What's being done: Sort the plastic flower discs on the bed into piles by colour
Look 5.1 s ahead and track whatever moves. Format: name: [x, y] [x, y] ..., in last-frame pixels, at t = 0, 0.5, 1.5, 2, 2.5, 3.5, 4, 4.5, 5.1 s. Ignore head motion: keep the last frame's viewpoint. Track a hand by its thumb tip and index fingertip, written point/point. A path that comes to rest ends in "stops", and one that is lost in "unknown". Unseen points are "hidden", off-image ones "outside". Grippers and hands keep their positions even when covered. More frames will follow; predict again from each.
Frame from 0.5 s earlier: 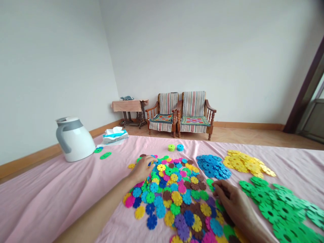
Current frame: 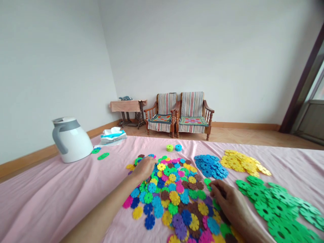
blue flower disc: hidden [156, 165] [201, 182] [211, 161] hidden hidden hidden hidden hidden
yellow flower disc: hidden hidden hidden hidden hidden [173, 172] [196, 179] [235, 160] hidden
left hand: [154, 165]/[159, 166] [157, 165]/[157, 169] [181, 186]/[181, 183] [174, 183]/[178, 178] [162, 172]/[169, 168] [152, 170]/[158, 166] [153, 168]/[158, 167] [153, 168]/[159, 168] [201, 223]/[202, 193]
right hand: [212, 187]/[210, 190] [211, 186]/[210, 191] [204, 185]/[204, 186] [214, 159]/[212, 158] [196, 168]/[193, 169] [174, 173]/[174, 178] [195, 184]/[195, 193] [239, 152]/[238, 153] [216, 183]/[212, 182]

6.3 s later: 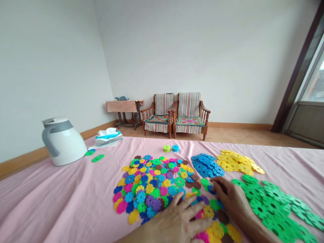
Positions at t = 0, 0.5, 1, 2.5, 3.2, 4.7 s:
left hand: [205, 242]/[215, 222] [163, 180]/[169, 178] [160, 178]/[166, 172] stops
right hand: [212, 183]/[209, 184] [198, 187]/[192, 187] [182, 173]/[179, 167] [262, 175]/[260, 178] [171, 176]/[173, 173] unknown

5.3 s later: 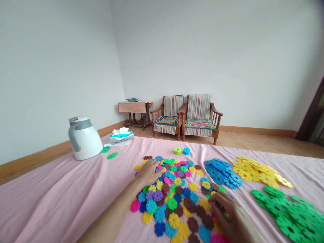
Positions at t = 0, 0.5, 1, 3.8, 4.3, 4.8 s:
blue flower disc: hidden hidden hidden [179, 181] [186, 180] [216, 186]
pile of mixed-colour flower discs: [178, 197] [178, 197] [179, 199] [185, 202] stops
left hand: [164, 168]/[162, 162] [166, 160]/[168, 157] [178, 180]/[180, 172] [179, 187]/[181, 181] [185, 175]/[183, 180] [185, 184]/[185, 183]
right hand: [212, 203]/[210, 209] [211, 203]/[210, 210] [210, 206]/[211, 214] [255, 189]/[254, 188] [222, 198]/[216, 194] [218, 189]/[226, 200]

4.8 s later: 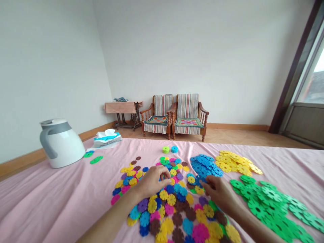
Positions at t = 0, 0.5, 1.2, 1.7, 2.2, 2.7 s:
blue flower disc: [199, 181] [202, 159] hidden hidden hidden hidden
blue flower disc: hidden [160, 186] [183, 174] [200, 171] hidden hidden
left hand: [170, 182]/[170, 181] [159, 192]/[161, 184] [163, 171]/[163, 171] [153, 165]/[156, 167] [165, 171]/[171, 166] [165, 170]/[166, 173]
right hand: [201, 183]/[208, 193] [202, 159]/[203, 157] [187, 175]/[189, 183] [203, 168]/[202, 174] [201, 181]/[198, 185] [201, 183]/[197, 186]

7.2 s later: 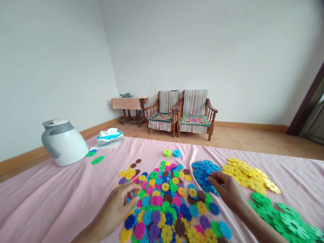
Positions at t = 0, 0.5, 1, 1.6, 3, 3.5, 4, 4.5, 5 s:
blue flower disc: hidden [132, 201] [169, 218] hidden hidden hidden hidden hidden hidden
pile of mixed-colour flower discs: [170, 203] [170, 203] [170, 203] [170, 203] [170, 203] [161, 208] stops
left hand: [140, 198]/[144, 193] [133, 205]/[136, 205] [164, 208]/[163, 220] [151, 190]/[151, 195] [147, 194]/[154, 190] [163, 221]/[169, 208] [161, 238]/[165, 216] [157, 219]/[160, 212] [143, 193]/[149, 185]
right hand: [208, 178]/[210, 183] [208, 182]/[207, 181] [176, 215]/[176, 219] [169, 232]/[162, 216] [204, 195]/[203, 193] [202, 198]/[201, 197] [191, 212]/[186, 209] [188, 218]/[184, 213] [190, 216]/[186, 213]

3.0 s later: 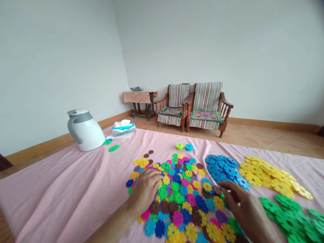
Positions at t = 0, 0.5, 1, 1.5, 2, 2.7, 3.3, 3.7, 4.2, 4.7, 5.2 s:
blue flower disc: hidden hidden hidden hidden hidden hidden [165, 183] [164, 185] [169, 187] [187, 199] [229, 166]
left hand: [161, 182]/[168, 179] [178, 208]/[184, 197] [177, 223]/[180, 204] [173, 206]/[174, 200] [157, 181]/[163, 174] [151, 176]/[157, 168] [155, 195]/[168, 186] [163, 192]/[172, 187] [167, 182]/[167, 189] [174, 193]/[175, 198] [151, 168]/[153, 169]
right hand: [221, 190]/[218, 187] [219, 192]/[216, 191] [207, 204]/[202, 200] [204, 209]/[199, 204] [206, 207]/[200, 204] [207, 207]/[201, 203] [207, 207]/[201, 204] [206, 206]/[200, 203] [202, 204]/[195, 203] [193, 198]/[192, 200] [232, 167]/[232, 166]

